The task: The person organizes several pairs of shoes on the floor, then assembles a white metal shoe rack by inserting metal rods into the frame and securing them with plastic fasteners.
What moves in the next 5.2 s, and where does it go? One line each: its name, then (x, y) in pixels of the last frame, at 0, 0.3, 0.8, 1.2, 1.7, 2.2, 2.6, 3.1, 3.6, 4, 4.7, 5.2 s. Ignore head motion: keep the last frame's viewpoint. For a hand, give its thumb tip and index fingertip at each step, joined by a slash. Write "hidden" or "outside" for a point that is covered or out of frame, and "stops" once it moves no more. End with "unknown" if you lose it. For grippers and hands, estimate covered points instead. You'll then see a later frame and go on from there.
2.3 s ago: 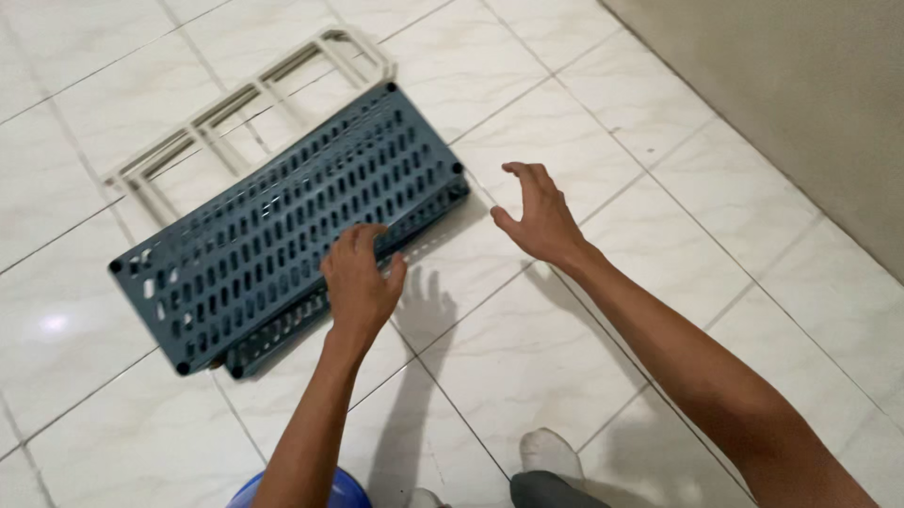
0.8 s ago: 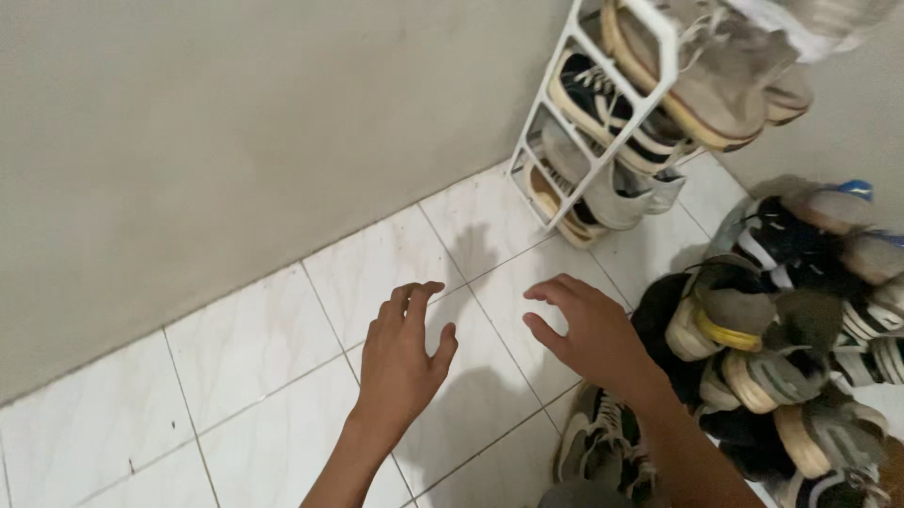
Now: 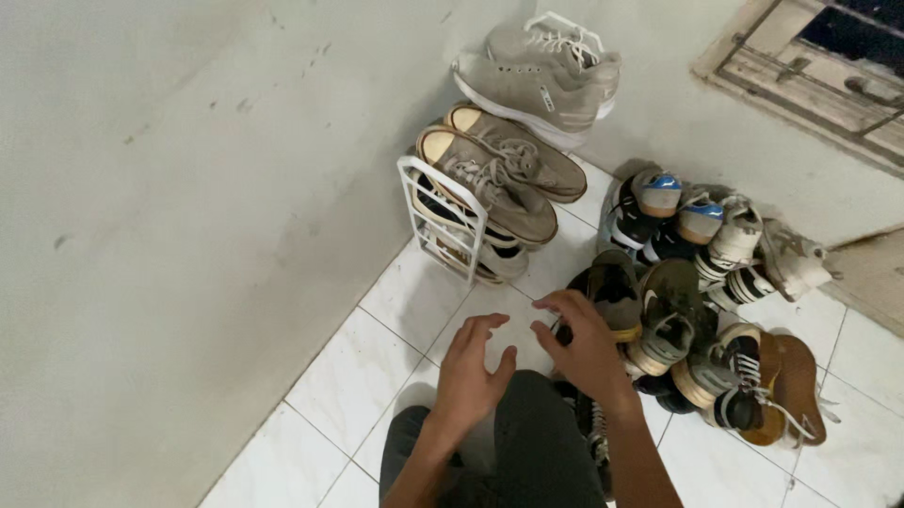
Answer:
grey canvas sneaker with cream toe cap: (484, 186) (484, 186) (500, 180) (520, 184) (552, 234) (640, 350) (810, 450) outside outside (809, 489) (792, 377) (825, 359)
grey canvas sneaker with cream toe cap: (520, 152) (520, 152) (523, 140) (571, 156) (639, 255) (734, 405) outside outside outside outside (899, 402) (889, 380)
left hand: (513, 352)/(507, 319) (523, 329)/(516, 300) (586, 217)/(545, 198) (580, 203)/(543, 192) (612, 304)/(585, 287) (713, 477)/(677, 471) outside outside outside outside (827, 415)/(834, 416) (873, 413)/(869, 402)
right hand: (536, 327)/(539, 307) (583, 216)/(579, 173) (568, 165)/(571, 149) (609, 144)/(617, 142) (698, 249)/(720, 254) (827, 478)/(843, 486) outside outside outside outside outside (888, 409)/(901, 401)

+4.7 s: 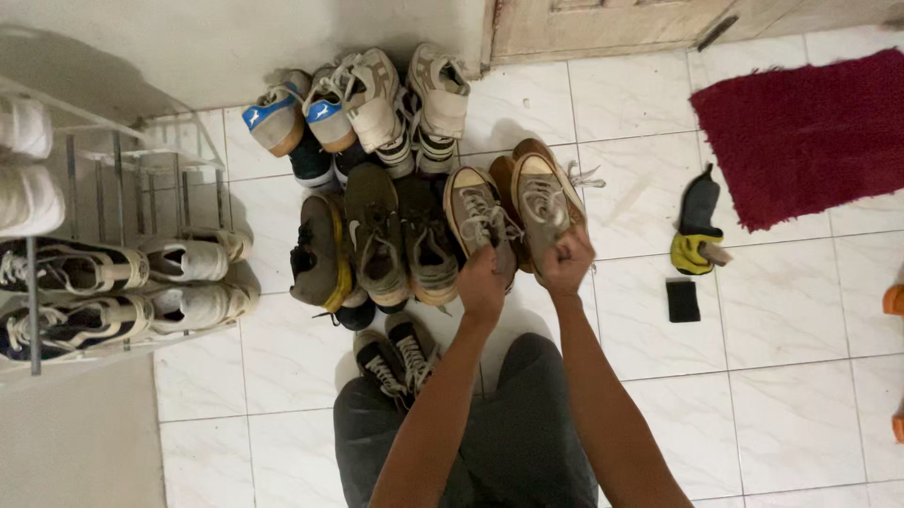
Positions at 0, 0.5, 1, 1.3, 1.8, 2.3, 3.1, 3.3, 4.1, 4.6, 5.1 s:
grey canvas sneaker with cream toe cap: (479, 226) (493, 200) (502, 198) stops
grey canvas-lined black sneaker with white stripe: (73, 325) (73, 325) (73, 325) (73, 325) (113, 249) (252, 258) (336, 208) (327, 213) (353, 320) stops
black sneaker with white stripe: (71, 267) (71, 267) (71, 267) (71, 267) (122, 197) (310, 210) (401, 195) (396, 191) (398, 200) stops
white lace-up sneaker: (191, 308) (191, 308) (191, 308) (191, 308) (191, 308) (191, 308) (191, 308) (191, 308) (191, 308) (213, 261) (249, 295)
white lace-up sneaker: (184, 260) (184, 260) (184, 260) (184, 260) (184, 260) (184, 260) (184, 260) (184, 260) (184, 260) (211, 210) (272, 247)
left hand: (489, 266)/(487, 269) (512, 246)/(504, 238) (231, 270)/(199, 262) (120, 272)/(38, 272) (132, 278)/(104, 285) (280, 335)/(249, 340) (370, 271)/(350, 255) (372, 272)/(347, 244) (199, 270)/(148, 267) (197, 289)/(168, 291) (231, 436)/(193, 431)
right hand: (556, 245)/(561, 254) (522, 234)/(525, 222) (256, 268)/(242, 257) (139, 262)/(74, 227) (139, 236)/(107, 212) (331, 287)/(337, 279) (387, 242)/(400, 225) (387, 249)/(397, 225) (195, 237)/(148, 209) (215, 247)/(212, 230) (257, 382)/(270, 356)

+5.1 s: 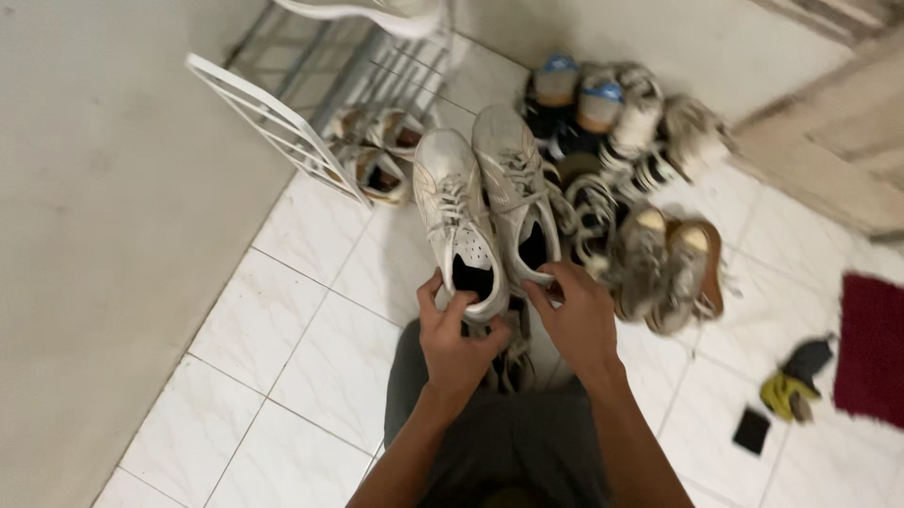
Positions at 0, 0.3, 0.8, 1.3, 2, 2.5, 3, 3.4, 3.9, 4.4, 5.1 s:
white lace-up sneaker: (459, 223) (538, 329) (635, 425) (625, 399) (609, 347) (580, 389) stops
white lace-up sneaker: (517, 195) (610, 314) (696, 418) (669, 399) (648, 356) (615, 402) stops
light grey knit running shoe: (367, 14) (367, 14) (367, 14) (367, 14) (367, 14) (367, 14) (367, 14) (367, 14) (388, 98) (391, 101) (433, 283)
light grey knit running shoe: outside outside outside outside outside outside outside outside (415, 24) (432, 36) (510, 282)
left hand: (494, 315)/(475, 294) (567, 464)/(553, 440) outside (658, 507)/(644, 475) (625, 428)/(623, 393) (535, 406)/(543, 372) (423, 331)/(419, 295) (433, 199)/(431, 162) (476, 150)/(453, 88) (463, 161)/(443, 125) (448, 413)/(452, 388)
right hand: (527, 284)/(541, 270) (615, 445)/(633, 433) outside (680, 490)/(697, 483) (648, 427)/(673, 407) (561, 410)/(572, 389) (473, 312)/(481, 295) (470, 168)/(471, 140) (502, 93)/(474, 23) (468, 123)/(480, 99) (482, 384)/(508, 368)

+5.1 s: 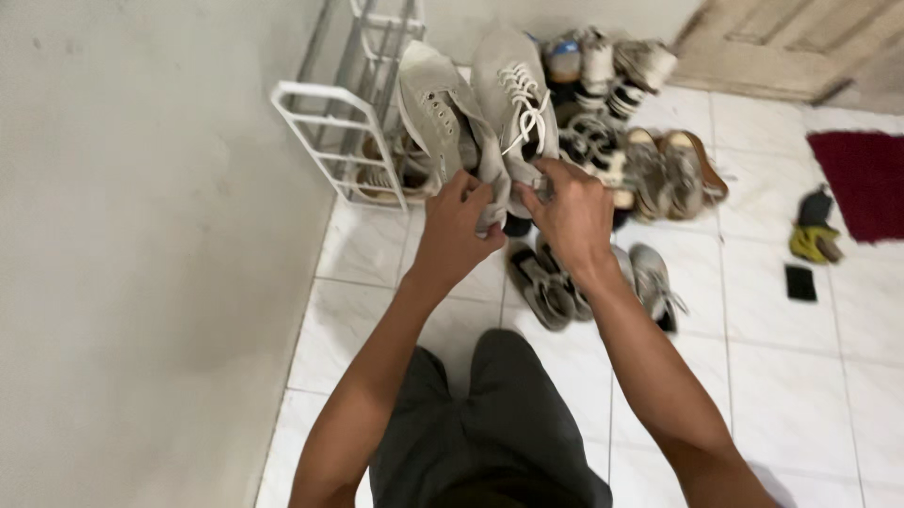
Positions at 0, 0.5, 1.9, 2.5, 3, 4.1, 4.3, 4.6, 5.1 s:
light grey knit running shoe: (449, 130) (576, 254) hidden (729, 309) stops
light grey knit running shoe: (516, 110) (645, 267) (754, 288) (694, 293) (681, 315) (697, 311) stops
left hand: (496, 230)/(492, 195) (589, 380)/(598, 358) (773, 347)/(778, 337) (720, 309)/(717, 297) (746, 330)/(753, 301) (506, 206)/(503, 181) (459, 185)/(450, 158) (434, 162)/(423, 147) (429, 167)/(413, 153)
right hand: (518, 187)/(537, 161) (644, 350)/(675, 337) (820, 316)/(836, 315) (762, 301)/(780, 300) (748, 330)/(763, 328) (522, 203)/(520, 189) (468, 185)/(463, 168) (438, 155)/(431, 135) (429, 152)/(418, 133)

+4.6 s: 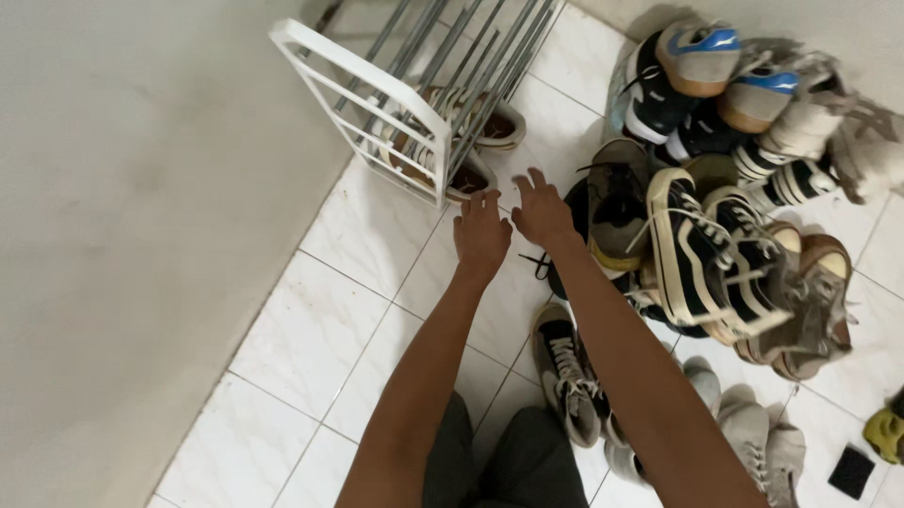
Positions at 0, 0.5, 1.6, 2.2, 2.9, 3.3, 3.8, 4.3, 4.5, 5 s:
brown and white sneaker: (441, 167) (441, 167) (409, 156) (417, 161) (438, 174) (449, 199) (457, 248) (509, 366) (627, 438) outside
brown and white sneaker: (475, 120) (475, 120) (446, 123) (450, 125) (465, 128) (485, 161) (502, 216) (599, 372) (728, 506) outside
left hand: (504, 225)/(496, 195) (493, 192)/(479, 165) (445, 186)/(433, 193) (423, 181)/(411, 162) (423, 176)/(417, 167) (416, 175)/(403, 160) (503, 291)/(477, 251) (546, 505)/(524, 460) outside outside
right hand: (514, 213)/(515, 177) (501, 163)/(497, 130) (451, 184)/(470, 166) (455, 182)/(475, 171) (476, 191)/(484, 169) (484, 206)/(504, 206) (494, 250)/(514, 269) (576, 467)/(593, 448) outside outside

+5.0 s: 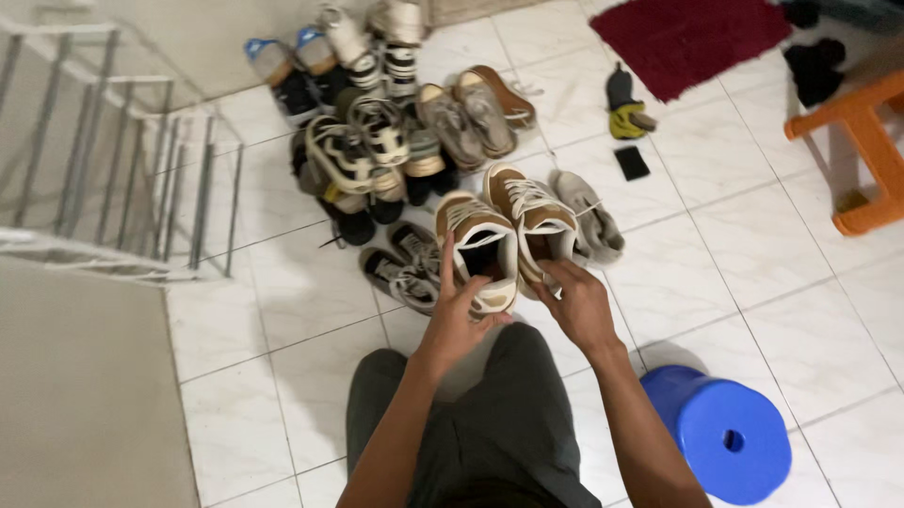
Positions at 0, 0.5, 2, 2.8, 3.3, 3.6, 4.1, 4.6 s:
brown and white sneaker: (477, 251) (541, 194) (562, 95) (562, 95) (562, 95) (562, 95) (562, 95) hidden
brown and white sneaker: (534, 226) (598, 178) (597, 93) (597, 93) (597, 93) (597, 93) (597, 93) hidden
white shoe rack with metal rods: (113, 162) (113, 162) (113, 162) (113, 162) (113, 162) (113, 162) (114, 20) (138, 53)
left hand: (512, 313)/(492, 281) (567, 229)/(563, 203) (599, 115)/(589, 87) (433, 160)/(419, 145) (291, 187)/(245, 149) (217, 147)/(148, 104) (127, 76)/(66, 99) (118, 117)/(141, 127)
right hand: (535, 285)/(541, 263) (606, 213)/(610, 197) (604, 111)/(614, 85) (461, 138)/(456, 113) (322, 156)/(300, 113) (260, 112)/(228, 63) (204, 66)/(164, 46) (199, 83)/(189, 92)

